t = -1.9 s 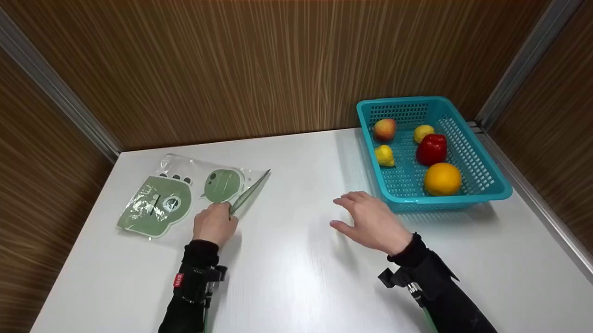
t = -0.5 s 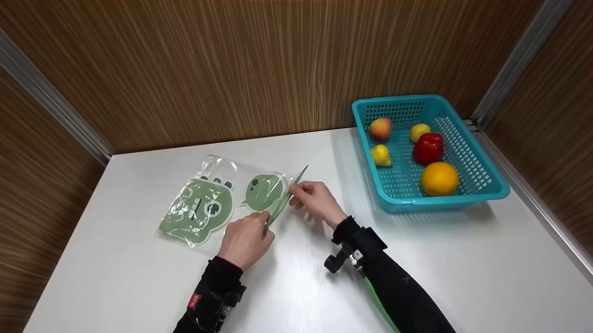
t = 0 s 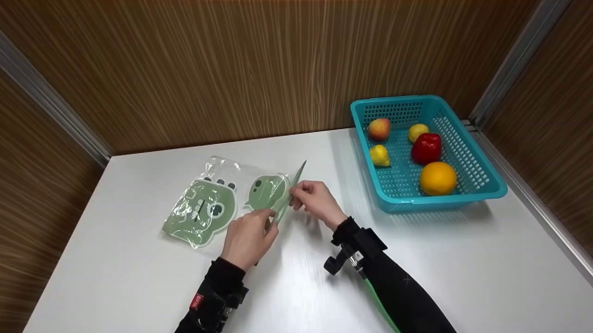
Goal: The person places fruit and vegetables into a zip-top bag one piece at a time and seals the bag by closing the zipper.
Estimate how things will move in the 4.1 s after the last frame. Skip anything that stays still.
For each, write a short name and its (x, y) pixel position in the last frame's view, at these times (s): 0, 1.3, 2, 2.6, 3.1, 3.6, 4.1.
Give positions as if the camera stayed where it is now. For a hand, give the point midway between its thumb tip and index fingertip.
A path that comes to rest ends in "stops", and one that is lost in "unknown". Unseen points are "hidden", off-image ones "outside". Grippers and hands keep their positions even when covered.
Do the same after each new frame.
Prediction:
clear zip-top bag with green print: (232, 201) (233, 204) (234, 191) (244, 187) (245, 187) (241, 186) (241, 183)
left hand: (281, 220) (276, 217) (246, 194) (257, 198) (245, 195) (239, 193) (250, 195)
right hand: (296, 191) (294, 199) (299, 196) (296, 196) (308, 201) (298, 206) (291, 202)

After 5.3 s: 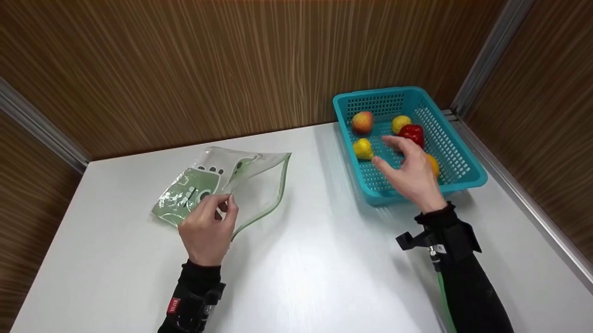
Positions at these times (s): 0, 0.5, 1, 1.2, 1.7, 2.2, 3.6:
orange: (430, 166) (430, 166) (430, 166) (416, 168) (416, 168) (414, 168) hidden
right hand: (383, 147) (405, 148) (420, 146) (418, 152) (412, 163) (409, 167) unknown

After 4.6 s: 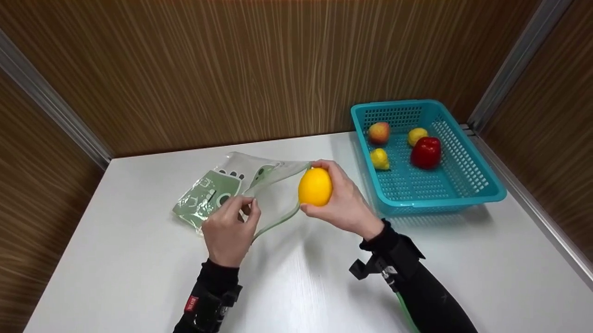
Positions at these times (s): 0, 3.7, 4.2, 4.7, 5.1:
clear zip-top bag with green print: (243, 190) (247, 202) stops
orange: (316, 187) (283, 216) stops
left hand: (258, 201) (270, 204) stops
right hand: (313, 183) (306, 219) (324, 204) (374, 171) (409, 146)

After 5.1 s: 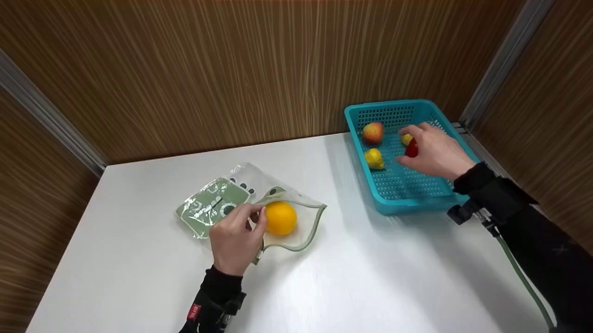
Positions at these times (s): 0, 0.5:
right hand: (402, 146) (412, 136)

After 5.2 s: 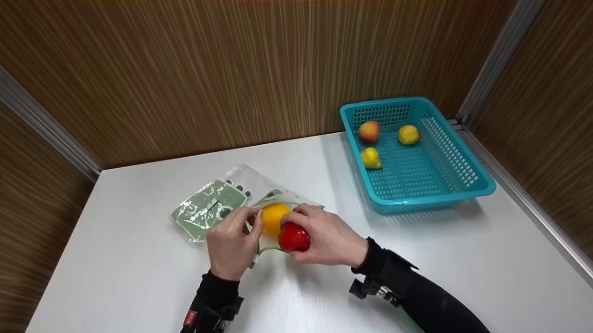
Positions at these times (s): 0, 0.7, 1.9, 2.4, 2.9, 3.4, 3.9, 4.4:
red bell pepper: (295, 237) (284, 225) (275, 217) (275, 218) (275, 218) (277, 220) stops
right hand: (292, 237) (281, 225) (272, 216) (273, 217) (272, 217) (280, 223) (299, 228) (317, 213)

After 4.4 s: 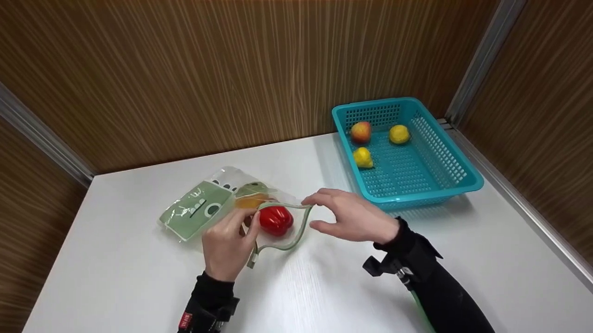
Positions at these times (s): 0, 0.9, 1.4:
right hand: (312, 212) (377, 169) (382, 146)

